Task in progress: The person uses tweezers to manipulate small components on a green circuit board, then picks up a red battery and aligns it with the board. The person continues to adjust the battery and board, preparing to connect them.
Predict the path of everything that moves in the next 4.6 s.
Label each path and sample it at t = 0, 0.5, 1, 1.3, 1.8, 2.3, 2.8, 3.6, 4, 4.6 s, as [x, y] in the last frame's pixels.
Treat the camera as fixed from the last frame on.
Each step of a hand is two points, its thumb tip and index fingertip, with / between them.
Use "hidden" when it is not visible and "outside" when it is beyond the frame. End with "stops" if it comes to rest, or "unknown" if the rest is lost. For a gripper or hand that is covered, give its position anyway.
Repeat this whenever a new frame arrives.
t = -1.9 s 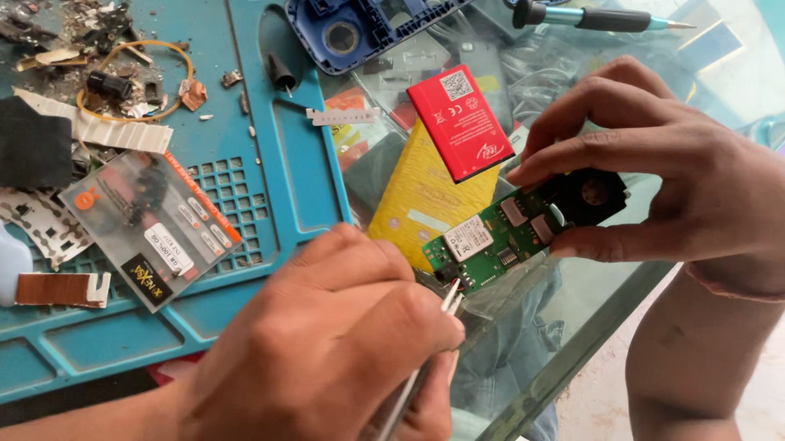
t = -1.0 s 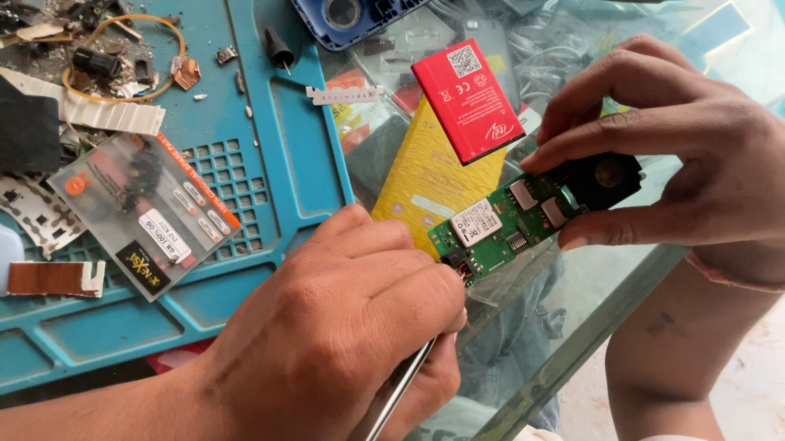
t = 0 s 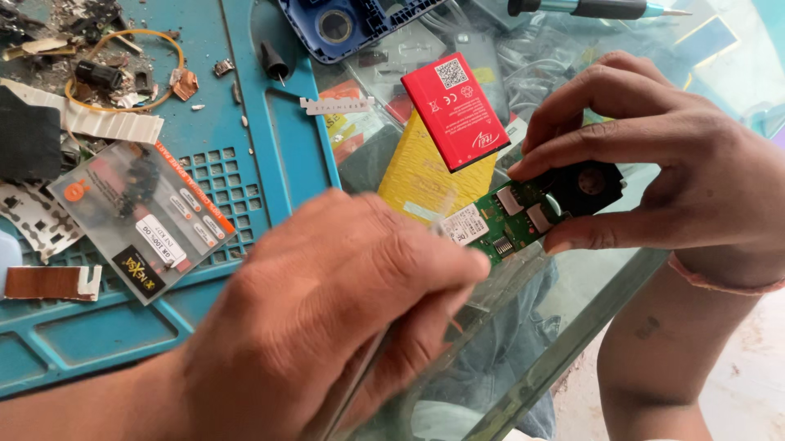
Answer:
metal tweezers: [377, 341] [373, 248] [452, 161] [437, 155] [440, 128] [457, 126] hidden hidden hidden [398, 107]
red phone battery: [455, 111] [455, 111] [455, 111] [455, 111] [484, 122] [587, 148] [616, 74] [546, 163] [532, 206] [516, 215]
left hand: [446, 293]/[461, 258] [408, 220]/[430, 147] [418, 154]/[458, 75] [450, 157]/[467, 81] [481, 127]/[535, 41] [532, 114]/[573, 76] [357, 120]/[416, 95] [508, 244]/[590, 88] [475, 270]/[584, 145] [477, 227]/[556, 176]
right hand: [563, 247]/[529, 176] [555, 189]/[512, 108] [553, 274]/[519, 169] [562, 256]/[538, 191] [589, 234]/[569, 125] [559, 205]/[566, 126] [619, 117]/[659, 65] [569, 219]/[588, 165] [594, 259]/[569, 87] [571, 225]/[538, 94]

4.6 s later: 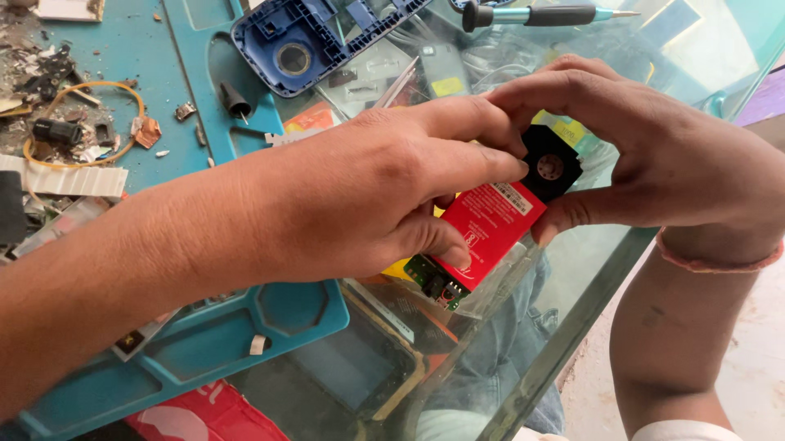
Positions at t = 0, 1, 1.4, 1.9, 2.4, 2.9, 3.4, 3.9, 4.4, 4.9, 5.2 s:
red phone battery: [483, 229] [469, 232] [471, 233] [469, 231] [468, 234] [468, 234] [466, 236] stops
left hand: [447, 244]/[517, 186] [432, 225]/[503, 221] [423, 245]/[490, 234] [420, 328]/[493, 264] [421, 336]/[490, 272] [422, 337]/[488, 269] [422, 335]/[484, 268] [413, 321]/[483, 272] [418, 322]/[517, 270] [421, 322]/[525, 265] [420, 325]/[486, 285]
right hand: [542, 228]/[492, 104] [538, 237]/[489, 130] [536, 238]/[488, 137] [529, 238]/[484, 141] [533, 238]/[483, 140] [533, 236]/[484, 144] [534, 238]/[487, 146] [539, 240]/[490, 148] [537, 239]/[492, 153] [537, 240]/[493, 158] [533, 244]/[493, 165]

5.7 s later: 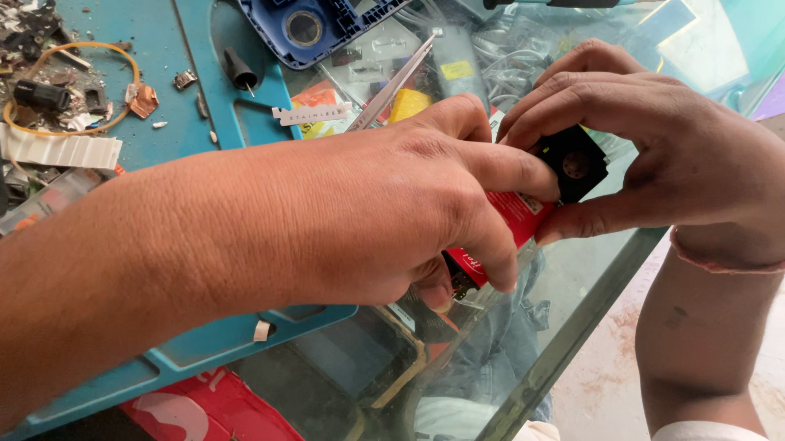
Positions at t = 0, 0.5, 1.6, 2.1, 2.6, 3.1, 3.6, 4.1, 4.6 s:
red phone battery: [493, 227] [492, 225] [500, 222] [500, 218] [505, 210] [509, 199] [505, 194] [506, 187] [498, 185]
green phone circuit board: [509, 216] [508, 215] [526, 217] [526, 212] [524, 205] [533, 200] [528, 204] [518, 201] [512, 191]
left hand: [440, 316]/[504, 297] [434, 309]/[497, 298] [447, 309]/[481, 279] [440, 324]/[488, 268] [443, 317]/[490, 261] [468, 298]/[491, 248] [445, 282]/[473, 244] [459, 268]/[497, 192] [427, 250]/[495, 188]
right hand: [554, 240]/[516, 152] [553, 242]/[516, 153] [550, 242]/[537, 199] [552, 245]/[535, 203] [546, 237]/[525, 189] [536, 226]/[511, 171] [531, 220]/[511, 167] [515, 211]/[504, 156] [513, 205]/[504, 154]

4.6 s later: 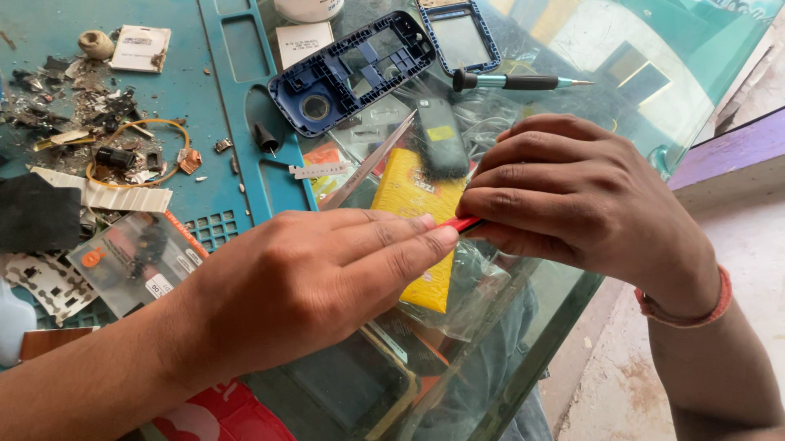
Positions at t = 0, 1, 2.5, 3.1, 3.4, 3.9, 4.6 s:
red phone battery: [456, 227] [449, 205] [440, 207] [445, 209] [445, 212] [446, 222] [442, 221]
green phone circuit board: [467, 232] [448, 221] [446, 219] [453, 220] [452, 222] [453, 230] [450, 231]
left hand: [398, 280]/[445, 230] [409, 244]/[428, 208] [406, 243]/[425, 205] [408, 243]/[428, 201] [410, 245]/[431, 205] [414, 256]/[434, 219] [413, 253]/[428, 221]
right hand: [475, 243]/[464, 201] [461, 232]/[454, 186] [457, 224]/[447, 188] [458, 228]/[452, 190] [460, 230]/[451, 196] [462, 236]/[450, 204] [457, 238]/[444, 202]

